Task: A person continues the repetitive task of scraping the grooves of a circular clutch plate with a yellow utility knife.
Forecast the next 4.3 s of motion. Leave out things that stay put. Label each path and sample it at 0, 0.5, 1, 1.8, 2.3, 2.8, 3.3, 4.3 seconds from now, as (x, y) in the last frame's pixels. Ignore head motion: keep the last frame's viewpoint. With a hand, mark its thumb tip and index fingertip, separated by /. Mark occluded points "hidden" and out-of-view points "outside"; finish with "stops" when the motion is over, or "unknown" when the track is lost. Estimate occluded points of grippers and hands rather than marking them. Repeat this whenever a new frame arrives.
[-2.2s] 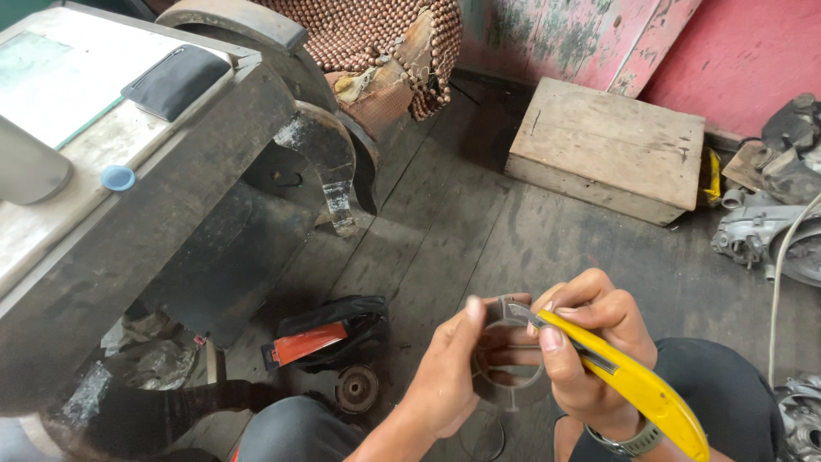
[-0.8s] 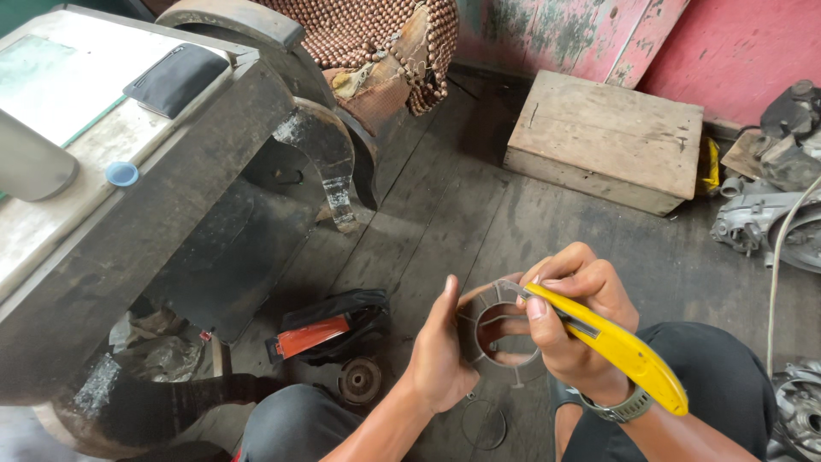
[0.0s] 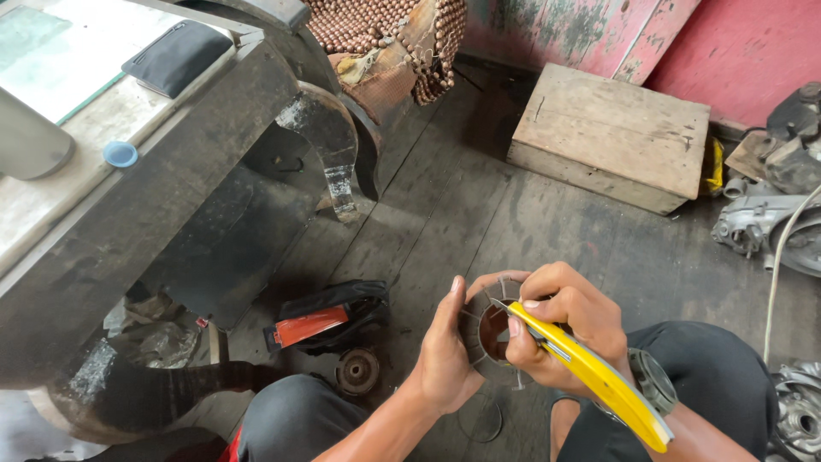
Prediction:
yellow utility knife: (595, 371) (588, 373) (590, 380) (583, 389) (635, 385) (638, 369) (651, 376) (631, 379)
left hand: (462, 277)/(531, 283) (466, 279)/(529, 283) (469, 283)/(527, 287) (470, 287)/(530, 290) (465, 285)/(542, 297) (497, 301)/(541, 293) (459, 274)/(545, 289) (471, 298)/(542, 282)
right hand: (515, 317)/(534, 316) (511, 314)/(534, 319) (512, 319)/(539, 329) (512, 333)/(536, 338) (561, 341)/(584, 334) (564, 332)/(584, 322) (571, 323)/(590, 316) (552, 321)/(573, 316)

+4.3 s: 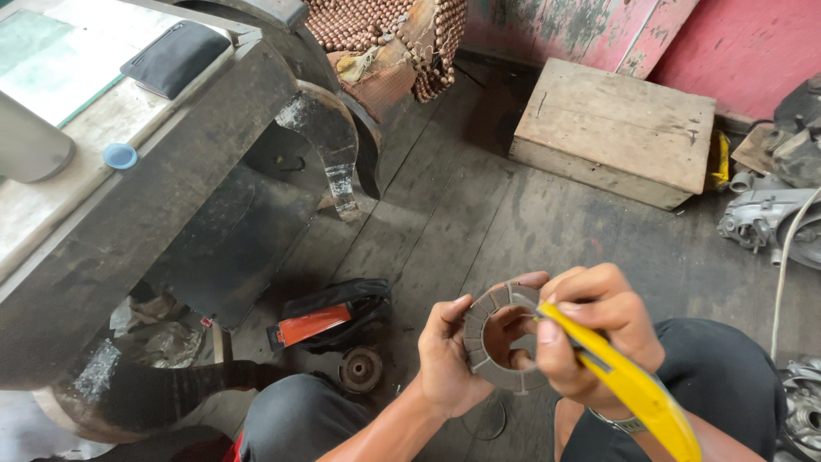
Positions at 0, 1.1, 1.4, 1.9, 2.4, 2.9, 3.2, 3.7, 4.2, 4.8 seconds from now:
yellow utility knife: (629, 379) (616, 371) (596, 378) (581, 381) (566, 390) (559, 387) (559, 387) (559, 394) (568, 394) (574, 392)
left hand: (469, 297)/(541, 280) (460, 283)/(536, 268) (460, 280)/(538, 288) (465, 282)/(519, 328) (468, 285)/(524, 321) (470, 290)/(527, 295) (474, 292)/(533, 299) (474, 292)/(519, 315) (474, 292)/(535, 305) (476, 293)/(536, 300)
right hand: (550, 320)/(570, 315) (536, 317)/(558, 316) (516, 323)/(535, 323) (506, 326)/(524, 323) (502, 332)/(523, 331) (495, 327)/(519, 329) (498, 323)/(523, 329) (498, 334)/(520, 336) (504, 335)/(526, 340) (507, 326)/(533, 338)

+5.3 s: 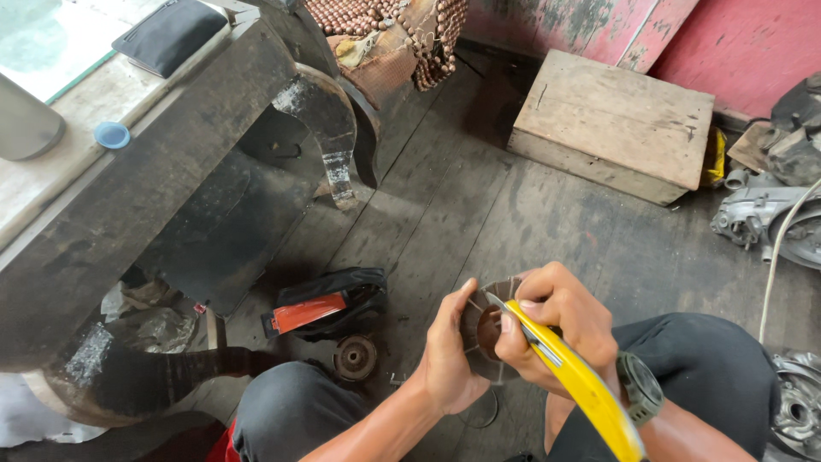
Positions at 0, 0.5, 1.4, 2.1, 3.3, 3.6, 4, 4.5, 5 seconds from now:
yellow utility knife: (581, 377) (583, 379) (588, 380) (568, 385) (580, 378) (577, 377) (565, 381) (558, 384) (546, 387)
left hand: (476, 283)/(527, 306) (474, 281)/(541, 289) (479, 283)/(543, 290) (476, 281)/(542, 290) (474, 280)/(544, 277) (476, 281)/(528, 311) (477, 281)/(534, 303) (476, 281)/(545, 275) (472, 280)/(544, 273)
right hand: (510, 315)/(535, 324) (510, 316)/(542, 326) (513, 314)/(543, 326) (502, 328)/(527, 329) (509, 314)/(537, 324) (506, 314)/(536, 323) (503, 321)/(524, 323) (500, 326)/(524, 328) (496, 329)/(517, 323)

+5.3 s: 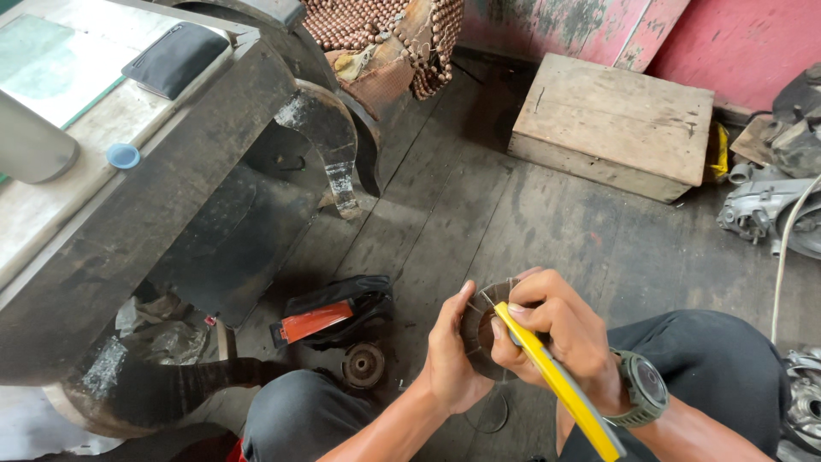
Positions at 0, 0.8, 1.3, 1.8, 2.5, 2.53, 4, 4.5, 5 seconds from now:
circular grooved clutch plate: (508, 330) (510, 329) (506, 335) (507, 333) (509, 333) (509, 334) (514, 338) (509, 320) (502, 308)
yellow utility knife: (558, 380) (568, 377) (629, 368) (592, 353) (592, 362) (591, 361) (632, 348) (646, 316) (619, 319)
left hand: (474, 283)/(506, 328) (474, 282)/(513, 323) (470, 277)/(549, 278) (470, 277)/(542, 292) (475, 279)/(535, 306) (474, 278)/(535, 305) (504, 297)/(540, 282) (465, 269)/(525, 263) (460, 276)/(509, 252)
right hand: (498, 326)/(517, 323) (502, 319)/(524, 321) (549, 313)/(564, 309) (520, 315)/(536, 312) (510, 306)/(527, 310) (510, 307)/(528, 311) (549, 303)/(571, 292) (571, 263)/(594, 250) (543, 280)/(563, 261)

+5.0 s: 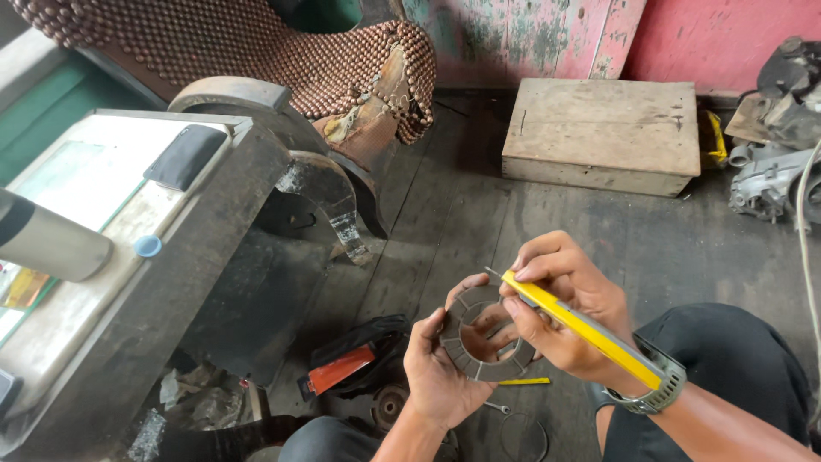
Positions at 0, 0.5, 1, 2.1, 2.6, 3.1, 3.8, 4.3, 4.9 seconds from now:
circular grooved clutch plate: (488, 332) (486, 332) (485, 334) (486, 339) (486, 344) stops
yellow utility knife: (584, 329) (578, 338) (561, 360) (546, 377) (537, 380) (533, 378) (534, 382) (554, 388) (557, 389)
left hand: (443, 308)/(487, 279) (442, 297)/(498, 277) (440, 301)/(502, 280) (446, 310)/(500, 286) (446, 317)/(502, 290) (449, 317)/(506, 289) (451, 317)/(506, 296) (451, 315)/(513, 297) (452, 317)/(513, 299)
right hand: (512, 301)/(523, 281) (498, 307)/(509, 297) (486, 329)/(493, 315) (481, 332)/(491, 330) (477, 328)/(484, 331) (473, 330)/(484, 330) (476, 331)/(485, 333) (485, 333)/(503, 343) (486, 334)/(506, 345)

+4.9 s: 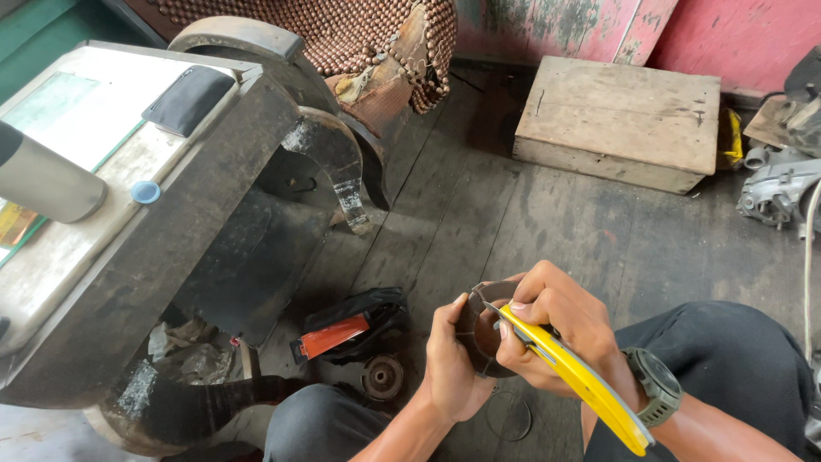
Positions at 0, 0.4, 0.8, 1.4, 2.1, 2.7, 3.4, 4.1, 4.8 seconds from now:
left hand: (466, 294)/(531, 280) (468, 296)/(518, 296) (468, 294)/(533, 288) (468, 294)/(528, 288) (464, 292)/(530, 278) (468, 293)/(532, 282) (469, 296)/(525, 294) (469, 293)/(529, 291) (467, 293)/(530, 285)

